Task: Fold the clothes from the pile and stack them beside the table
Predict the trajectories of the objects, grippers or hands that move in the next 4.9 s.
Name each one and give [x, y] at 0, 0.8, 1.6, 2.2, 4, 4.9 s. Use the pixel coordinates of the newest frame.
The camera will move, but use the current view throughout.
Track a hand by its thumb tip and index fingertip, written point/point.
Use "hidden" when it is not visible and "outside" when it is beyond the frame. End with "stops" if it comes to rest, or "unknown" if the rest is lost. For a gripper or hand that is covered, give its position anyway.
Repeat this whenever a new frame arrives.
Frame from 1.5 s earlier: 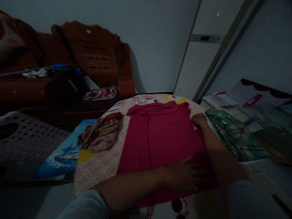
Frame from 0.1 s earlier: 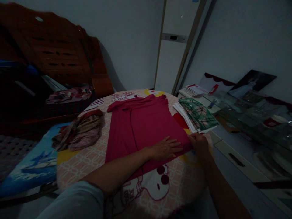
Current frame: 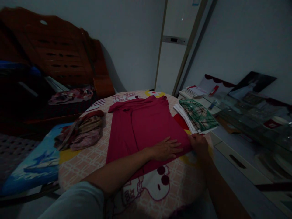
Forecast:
magenta short-sleeved shirt: [144, 130] [145, 128] [148, 136] [146, 135] [144, 133] [142, 134]
left hand: [176, 157]/[183, 151] [179, 155]/[186, 149] [160, 127]/[162, 123] [137, 120]/[140, 116] [147, 103]/[149, 101] [134, 105]/[137, 102]
right hand: [189, 135]/[190, 139] [193, 135]/[194, 138] [186, 138]/[187, 140] [187, 134]/[186, 135] [163, 147]/[160, 146] [151, 165]/[154, 164]

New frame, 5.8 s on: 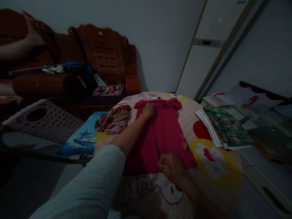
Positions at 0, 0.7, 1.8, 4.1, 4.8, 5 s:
magenta short-sleeved shirt: [160, 133] [159, 133] [159, 132] [163, 146] [162, 143] [162, 138]
left hand: [153, 109]/[152, 107] [152, 110]/[153, 107] [164, 170]/[163, 168] [173, 169]/[178, 163] [152, 107]/[152, 105] [144, 101]/[143, 103]
right hand: [158, 163]/[159, 166] [173, 151]/[177, 158] [173, 155]/[173, 159] [185, 180]/[176, 181] [168, 127]/[163, 125] [177, 111]/[176, 109]

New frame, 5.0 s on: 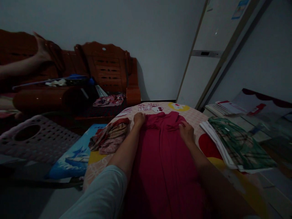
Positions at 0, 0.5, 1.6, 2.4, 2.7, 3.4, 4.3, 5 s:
magenta short-sleeved shirt: [164, 155] [164, 150] [163, 151] [163, 151] [163, 151] [163, 149] stops
left hand: [144, 114]/[144, 115] [144, 115]/[143, 115] [147, 121]/[148, 118] [140, 121]/[143, 118] [139, 119]/[141, 118] [140, 114]/[141, 114] [146, 113]/[146, 109] [157, 120]/[157, 116]

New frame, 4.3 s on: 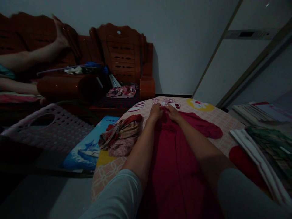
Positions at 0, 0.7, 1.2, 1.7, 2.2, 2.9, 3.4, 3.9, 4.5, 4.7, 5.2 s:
left hand: [161, 110]/[161, 106] [173, 119]/[173, 114] [176, 120]/[172, 113] [173, 118]/[172, 111] [154, 110]/[152, 112] [156, 113]/[153, 110] [156, 106]/[158, 102] unknown
right hand: [167, 111]/[163, 106] [195, 115]/[192, 115] [192, 111]/[189, 108] [213, 121]/[214, 120] [173, 128]/[172, 122] [173, 129]/[171, 129] [179, 130]/[177, 122] [177, 129]/[176, 125] [177, 129]/[175, 126] [178, 128]/[177, 124] [171, 122]/[168, 121]

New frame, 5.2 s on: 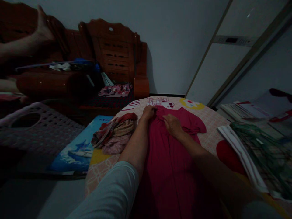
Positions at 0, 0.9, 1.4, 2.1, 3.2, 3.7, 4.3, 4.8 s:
left hand: [153, 111]/[158, 109] [158, 113]/[159, 109] [165, 114]/[169, 113] [169, 117]/[170, 115] [171, 120]/[170, 115] [171, 119]/[170, 114] [172, 120]/[173, 114] [178, 118]/[181, 116]
right hand: [165, 120]/[161, 119] [176, 114]/[175, 111] [173, 127]/[174, 131] [178, 136]/[177, 139] [178, 119]/[175, 120] [176, 115]/[173, 115] [188, 117]/[185, 116] [197, 131]/[199, 129]

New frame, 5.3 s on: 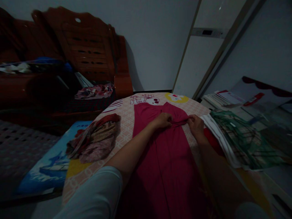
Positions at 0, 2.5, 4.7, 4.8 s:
left hand: [170, 125]/[172, 121] [154, 113]/[156, 111] unknown
right hand: [189, 119]/[186, 118] [171, 108]/[168, 108] [157, 131]/[156, 133] [159, 125]/[158, 128]

